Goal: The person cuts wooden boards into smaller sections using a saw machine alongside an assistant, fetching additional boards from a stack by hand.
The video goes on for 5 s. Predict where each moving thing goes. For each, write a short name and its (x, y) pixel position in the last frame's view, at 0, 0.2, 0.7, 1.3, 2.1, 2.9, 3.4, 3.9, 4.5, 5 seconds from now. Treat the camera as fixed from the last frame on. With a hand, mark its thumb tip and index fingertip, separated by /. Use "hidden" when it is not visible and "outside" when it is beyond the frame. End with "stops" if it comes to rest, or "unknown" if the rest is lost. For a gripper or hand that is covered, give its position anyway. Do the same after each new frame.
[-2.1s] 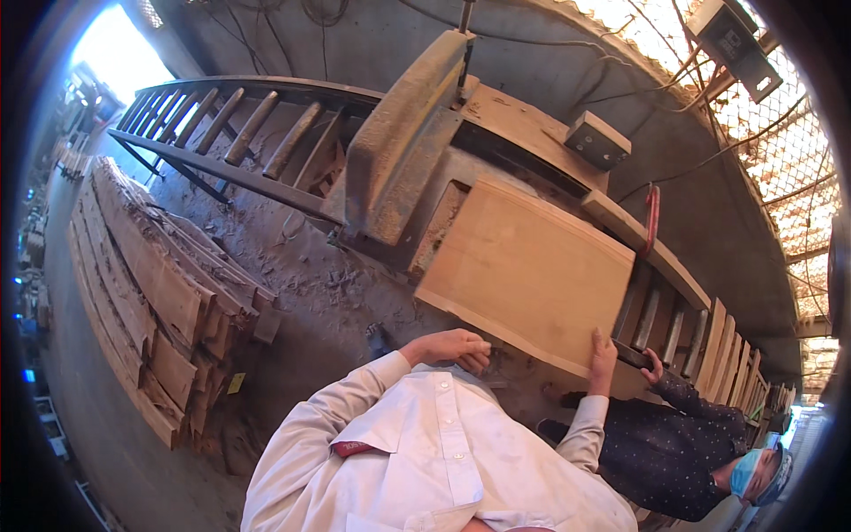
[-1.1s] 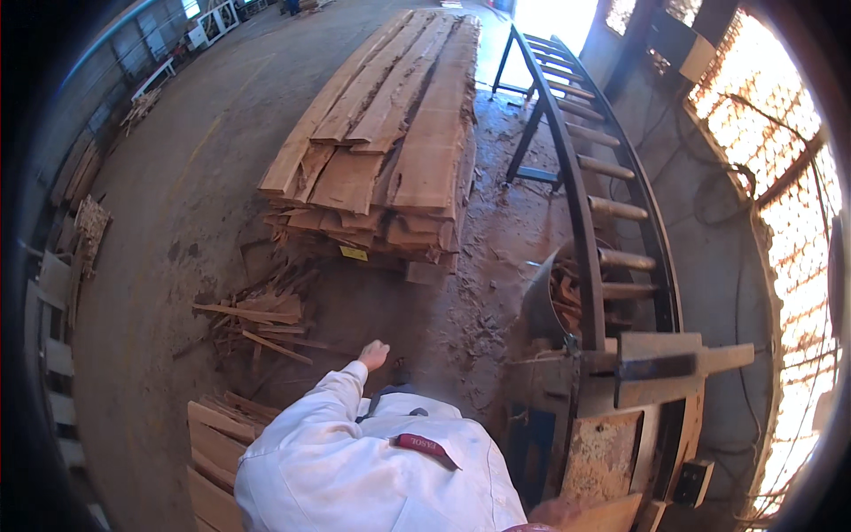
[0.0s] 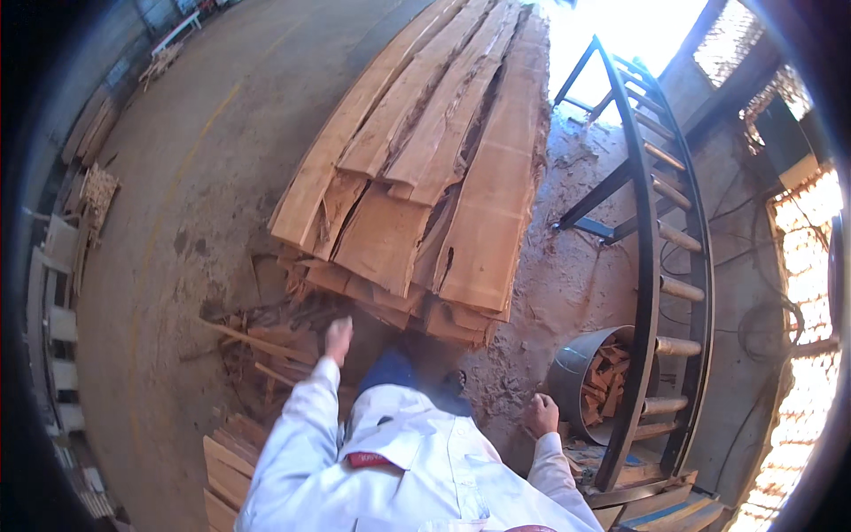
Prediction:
long bark-edged plank: (455, 100) (455, 100) (452, 117) (470, 97) (523, 251) (486, 373) (612, 325) (620, 394) (672, 415) (681, 402)
left hand: (348, 321)/(350, 329) (367, 230)/(372, 235) (392, 178)/(394, 182) (412, 174)/(411, 180) (439, 318)/(440, 325) (471, 355)/(475, 357) (573, 384)/(575, 382) (634, 378)/(636, 375) (639, 389)/(622, 385) (644, 394)/(635, 396)
right hand: (537, 398)/(537, 397) (537, 421)/(534, 423) (490, 470)/(495, 475) (455, 264)/(456, 266) (489, 490)/(493, 483) outside outside outside outside outside

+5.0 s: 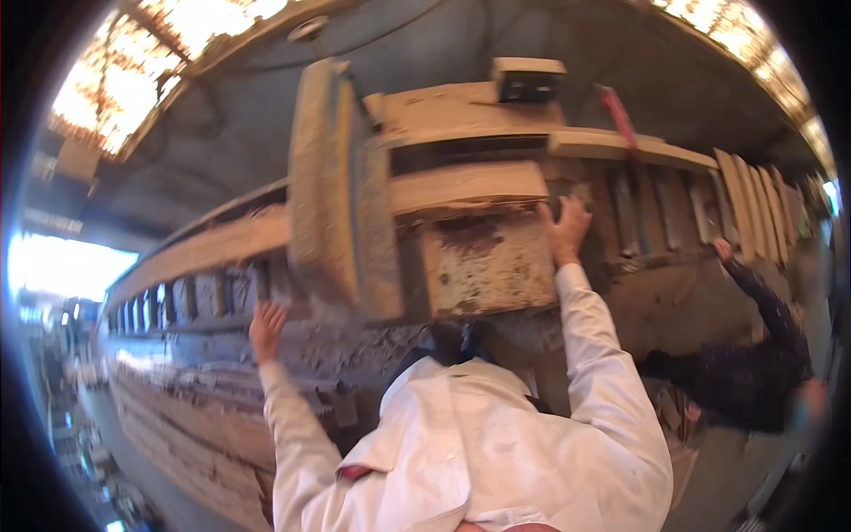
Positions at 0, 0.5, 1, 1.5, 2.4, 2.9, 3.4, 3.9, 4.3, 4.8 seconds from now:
long bark-edged plank: (253, 235) (251, 241) (266, 227) (259, 232) (261, 232) (284, 221) (273, 224) (261, 235) (246, 239) (197, 250)
short bark-edged wood piece: hidden hidden hidden hidden hidden hidden hidden (479, 187) (581, 221) (616, 216)
left hand: (253, 312)/(268, 304) (270, 250)/(268, 248) (274, 240)/(281, 241) (272, 241)/(278, 240) (272, 238)/(279, 244) (270, 235)/(278, 244) (273, 235)/(276, 241) (270, 244)/(276, 248) (280, 243)/(275, 248) (287, 254)/(291, 258)
right hand: (540, 208)/(564, 196) (543, 203)/(574, 194) (557, 197)/(575, 191) (558, 196)/(574, 190) (561, 197)/(577, 194) (561, 195)/(571, 195) (572, 209)/(576, 212) (497, 197)/(494, 201) (612, 221)/(610, 224) (630, 230)/(645, 233)

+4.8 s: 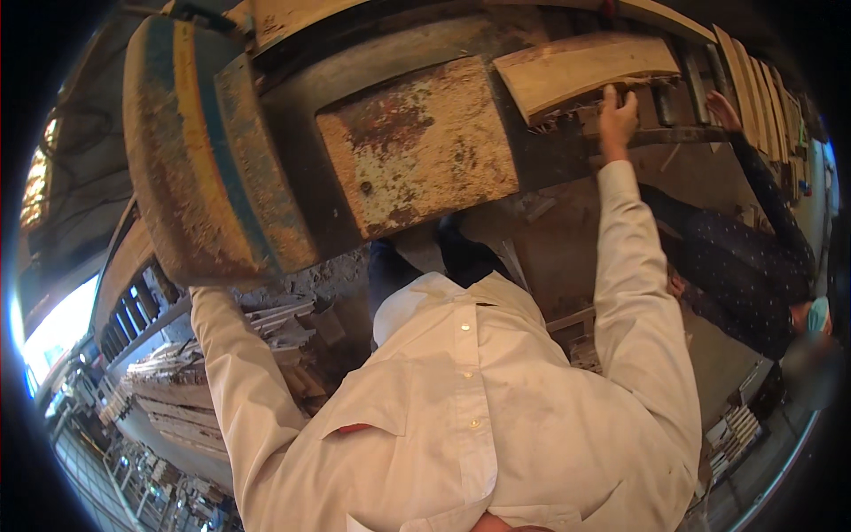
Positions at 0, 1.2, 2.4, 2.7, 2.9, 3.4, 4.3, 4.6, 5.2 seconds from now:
long bark-edged plank: (130, 255) (171, 216) (167, 214) (167, 214) (167, 214) (163, 208) (152, 215) (155, 211) (175, 192)
left hand: (201, 216)/(210, 214) (213, 202)/(233, 207) (320, 280)/(327, 277) (233, 290)/(239, 289) (188, 253)/(198, 245) (196, 201)/(200, 194) (174, 192)/(181, 188) (176, 193)/(187, 188) (179, 205)/(193, 197)
right hand: (610, 91)/(630, 95) (565, 114)/(588, 109) (357, 250)/(359, 240) (487, 119)/(496, 108) (537, 107)/(565, 95) (515, 103)/(556, 86) (482, 55)/(507, 40) (489, 52)/(513, 38) unknown

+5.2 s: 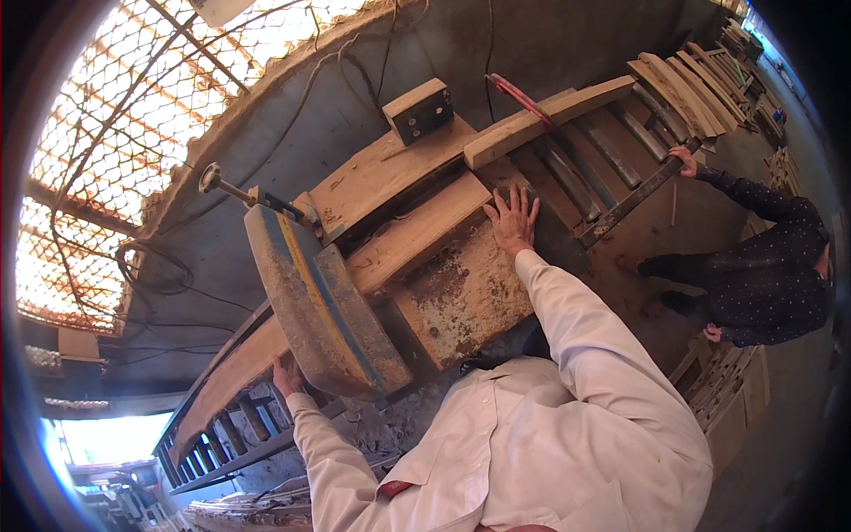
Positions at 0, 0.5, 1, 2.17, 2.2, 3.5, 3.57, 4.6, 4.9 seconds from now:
long bark-edged plank: (266, 346) (269, 342) (288, 326) (288, 327) (290, 325) (271, 370) (273, 364) (261, 348) (257, 353)
short bark-edged wood piece: hidden hidden hidden hidden hidden (517, 216) (533, 216) (615, 146) (615, 146)
left hand: (273, 356)/(284, 352) (280, 351)/(288, 348) (292, 350)/(290, 346) (281, 351)/(288, 352) (281, 350)/(288, 351) (313, 370)/(305, 368) (302, 375)/(297, 371) (292, 369)/(286, 361) (275, 356)/(283, 352)

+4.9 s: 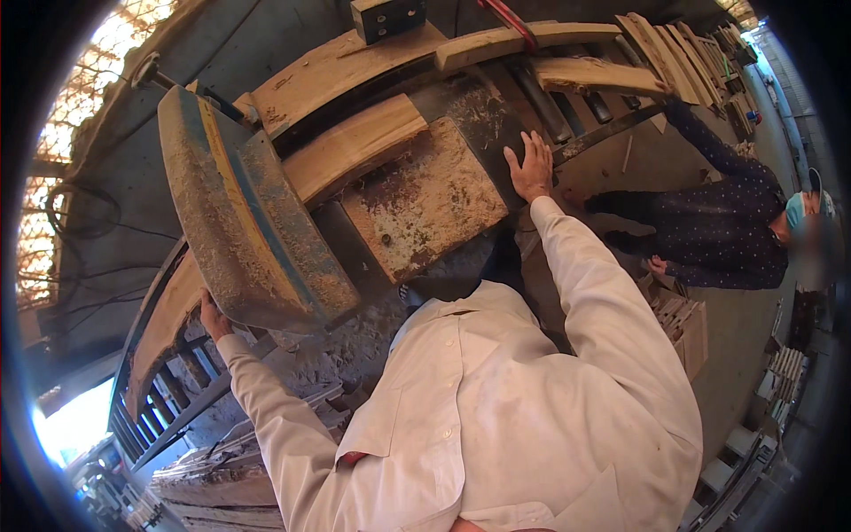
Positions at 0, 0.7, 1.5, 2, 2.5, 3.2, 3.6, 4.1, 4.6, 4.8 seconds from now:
long bark-edged plank: (186, 289) (204, 263) (184, 287) (192, 273) (198, 268) (223, 244) (229, 237) (224, 240) (196, 273) (190, 287)
left hand: (205, 289)/(212, 283) (215, 277)/(222, 275) (204, 287)/(214, 276) (208, 280)/(222, 267) (215, 280)/(226, 270) (209, 277)/(218, 276) (210, 276)/(219, 276) (210, 275)/(217, 275) (209, 274)/(216, 273) (210, 280)/(215, 281)

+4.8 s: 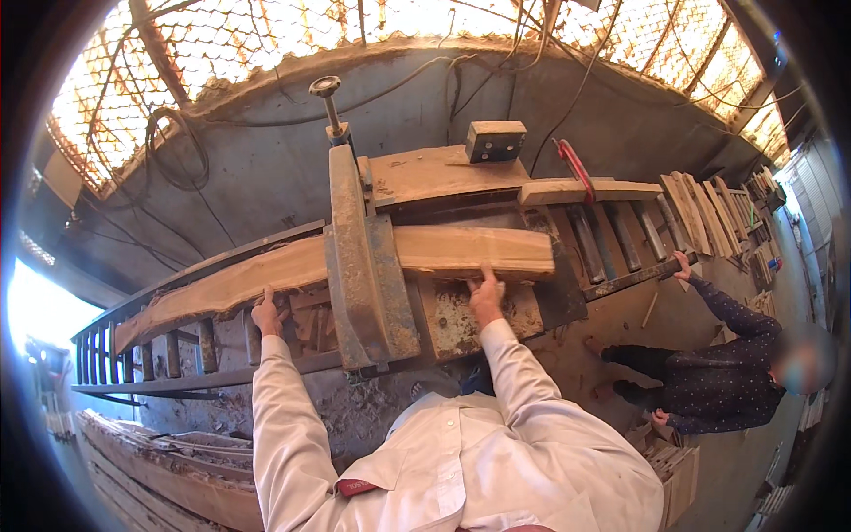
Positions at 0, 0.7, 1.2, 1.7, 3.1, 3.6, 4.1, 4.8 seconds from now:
long bark-edged plank: (246, 282) (241, 293) (282, 273) (272, 274) (318, 262) (313, 264) (319, 263) (275, 274)
short bark-edged wood piece: (472, 251) (594, 256) (603, 260) (603, 260) hidden hidden hidden hidden
left hand: (268, 288)/(270, 292) (283, 288)/(290, 293) (257, 302)/(265, 305) (286, 282)/(293, 284) (265, 288)/(273, 295) (268, 289)/(277, 295) (269, 285)/(276, 292) (261, 288)/(265, 293)
right hand: (487, 262)/(495, 268) (546, 280)/(555, 268) (513, 269)/(528, 250) unknown

